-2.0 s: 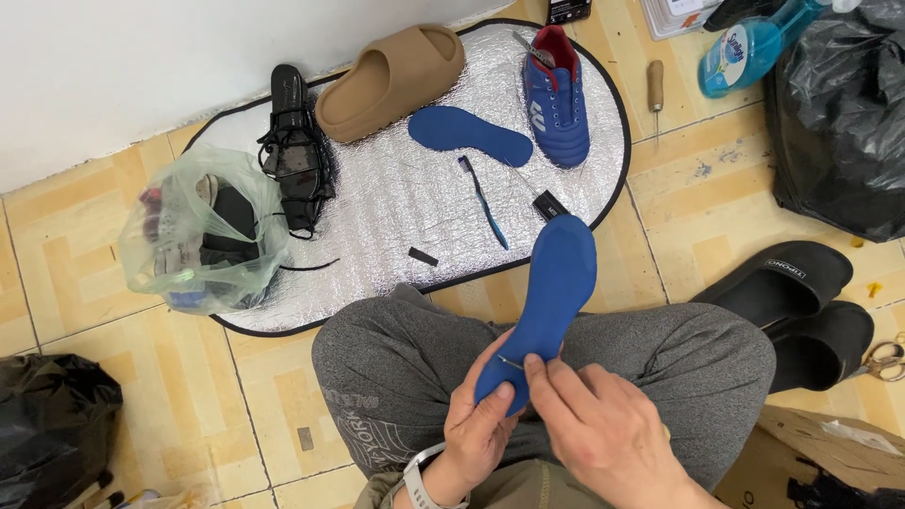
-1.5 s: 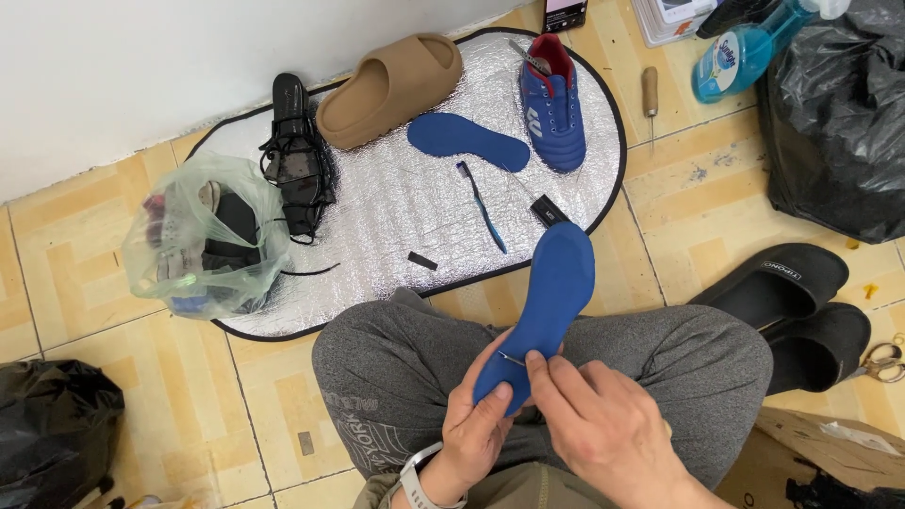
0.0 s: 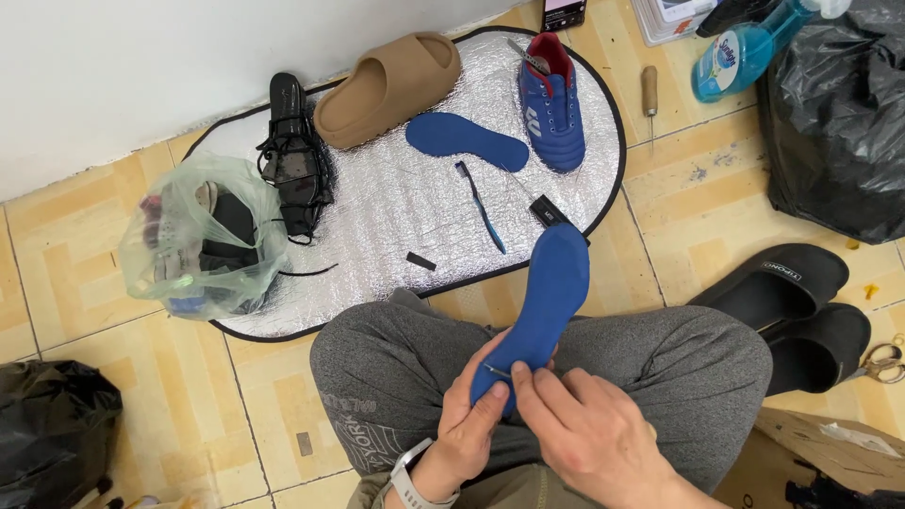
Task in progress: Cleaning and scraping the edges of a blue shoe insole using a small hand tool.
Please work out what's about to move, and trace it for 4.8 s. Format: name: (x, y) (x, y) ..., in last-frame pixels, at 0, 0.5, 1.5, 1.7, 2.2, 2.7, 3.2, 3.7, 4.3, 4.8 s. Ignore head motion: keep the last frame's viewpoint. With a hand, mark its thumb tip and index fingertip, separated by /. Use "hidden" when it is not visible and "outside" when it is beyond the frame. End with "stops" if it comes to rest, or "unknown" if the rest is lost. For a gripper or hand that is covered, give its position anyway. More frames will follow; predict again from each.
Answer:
blue shoe insole: (540, 320) (544, 326) (555, 332) (557, 332) (558, 334) (558, 332) (560, 331) (561, 334) (565, 339) (568, 336)
wooden-handled scraping tool: (503, 373) (502, 381) (511, 377) (511, 375) (514, 372) (521, 361) (517, 363) (516, 367) (520, 374) (517, 375)
left hand: (504, 389)/(517, 332) (503, 391)/(518, 339) (504, 390)/(523, 342) (504, 391)/(524, 344) (505, 392)/(525, 344) (504, 385)/(526, 342) (505, 386)/(527, 340) (506, 386)/(530, 341) (511, 386)/(537, 341) (512, 387)/(539, 340)
right hand: (539, 406)/(518, 367) (541, 409)/(515, 374) (551, 401)/(527, 367) (551, 404)/(526, 366) (557, 399)/(529, 362) (561, 384)/(537, 352) (557, 389)/(531, 353) (556, 389)/(531, 358) (557, 392)/(535, 363) (554, 397)/(530, 364)

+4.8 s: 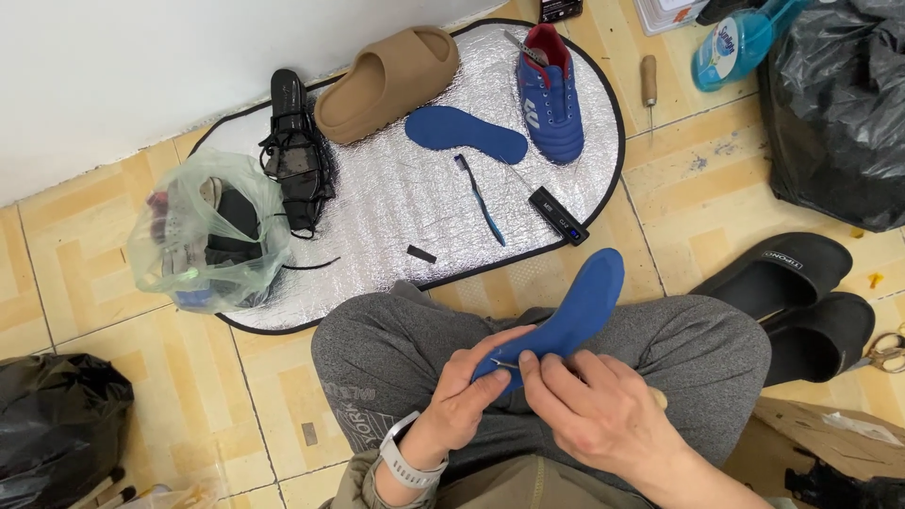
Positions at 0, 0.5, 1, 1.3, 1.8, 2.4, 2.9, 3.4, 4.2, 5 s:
blue shoe insole: (561, 327) (565, 331) (556, 315) (555, 310) (554, 305) (554, 303) (552, 301) (551, 299) (550, 301) (550, 293)
wooden-handled scraping tool: (511, 366) (517, 369) (546, 339) (535, 340) (535, 338) (521, 349) (522, 345) (525, 343) (533, 338) (518, 343)
left hand: (506, 377)/(533, 331) (509, 376)/(536, 334) (505, 367)/(526, 318) (501, 370)/(522, 319) (507, 376)/(524, 321) (508, 375)/(523, 321) (504, 376)/(520, 320) (503, 375)/(517, 321) stops
right hand: (548, 387)/(524, 354) (554, 384)/(532, 361) (588, 368)/(562, 331) (572, 369)/(549, 332) (567, 370)/(551, 333) (552, 383)/(539, 345) (554, 379)/(538, 342) (557, 375)/(539, 340) (563, 369)/(551, 334) (551, 376)/(534, 339)

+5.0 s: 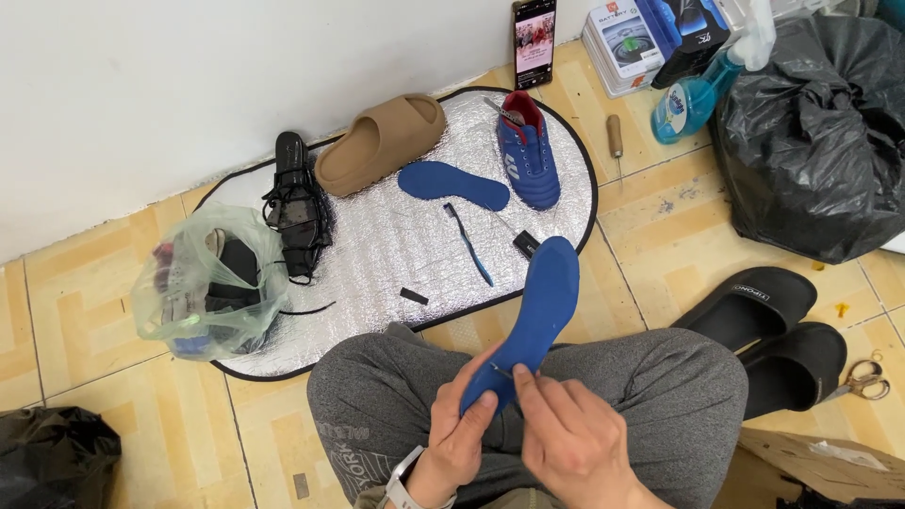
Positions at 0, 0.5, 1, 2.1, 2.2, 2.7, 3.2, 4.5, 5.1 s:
right hand: (537, 404)/(520, 368) (531, 409)/(516, 375) (532, 411)/(519, 375) (528, 411)/(517, 376) (526, 413)/(515, 378) (523, 417)/(509, 384) (532, 407)/(523, 369) (538, 398)/(529, 358) (523, 406)/(513, 375)

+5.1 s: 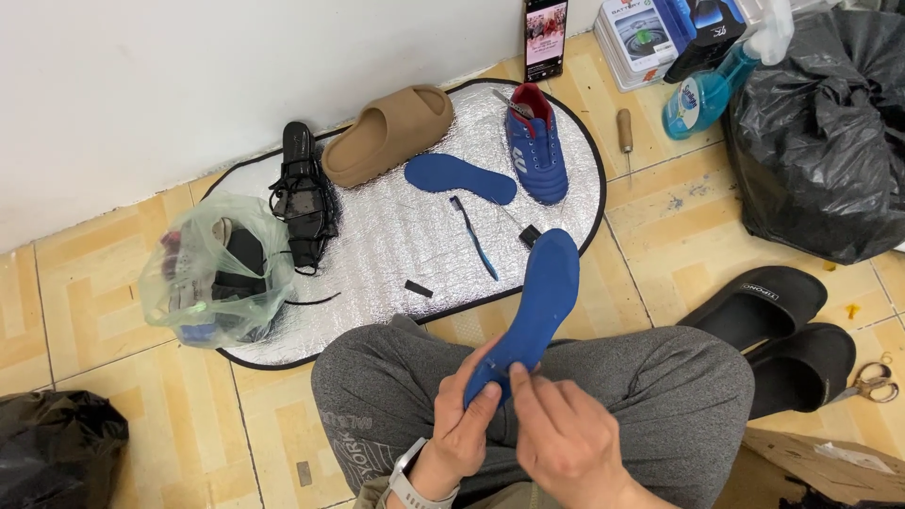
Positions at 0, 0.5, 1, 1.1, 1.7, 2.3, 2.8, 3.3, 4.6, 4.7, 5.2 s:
wooden-handled scraping tool: (502, 372) (496, 381) (506, 373) (499, 382) (520, 359) (531, 352) (524, 354) (513, 357) (513, 352) (516, 349) (510, 362)
right hand: (530, 399)/(520, 367) (525, 406)/(507, 373) (538, 396)/(519, 368) (535, 408)/(509, 376) (555, 389)/(534, 353) (564, 388)/(543, 349) (552, 384)/(536, 352) (544, 392)/(525, 352) (543, 386)/(527, 348) (545, 387)/(528, 345) (537, 395)/(523, 358)

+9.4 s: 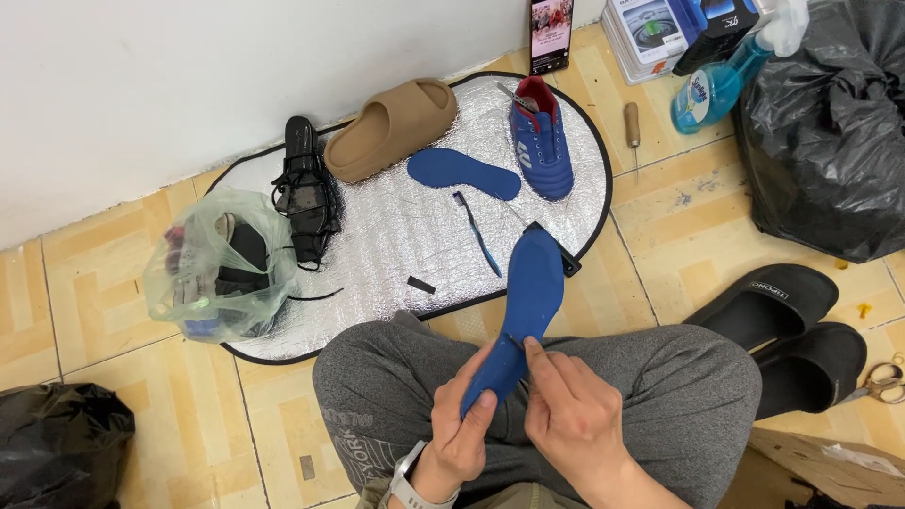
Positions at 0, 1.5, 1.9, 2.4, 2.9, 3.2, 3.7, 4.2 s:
blue shoe insole: (522, 321) (527, 319) (525, 326) (519, 289) (525, 252) (512, 280) (502, 215) (502, 244)
wooden-handled scraping tool: (518, 344) (505, 360) (564, 308) (555, 277) (591, 236) (555, 260) (564, 233) (555, 221)
left hand: (490, 398)/(498, 342) (483, 388)/(495, 339) (484, 395)/(498, 339) (477, 334)/(494, 291) (486, 292)/(501, 255) (500, 287)/(517, 265) (511, 237)/(522, 222) (494, 238)/(512, 225)
right hand: (544, 380)/(530, 340) (539, 389)/(520, 358) (591, 316)/(578, 303) (567, 295)/(564, 286) (592, 241)/(587, 235) (517, 284)/(525, 267) (535, 212)/(529, 221) (515, 226)/(523, 227)

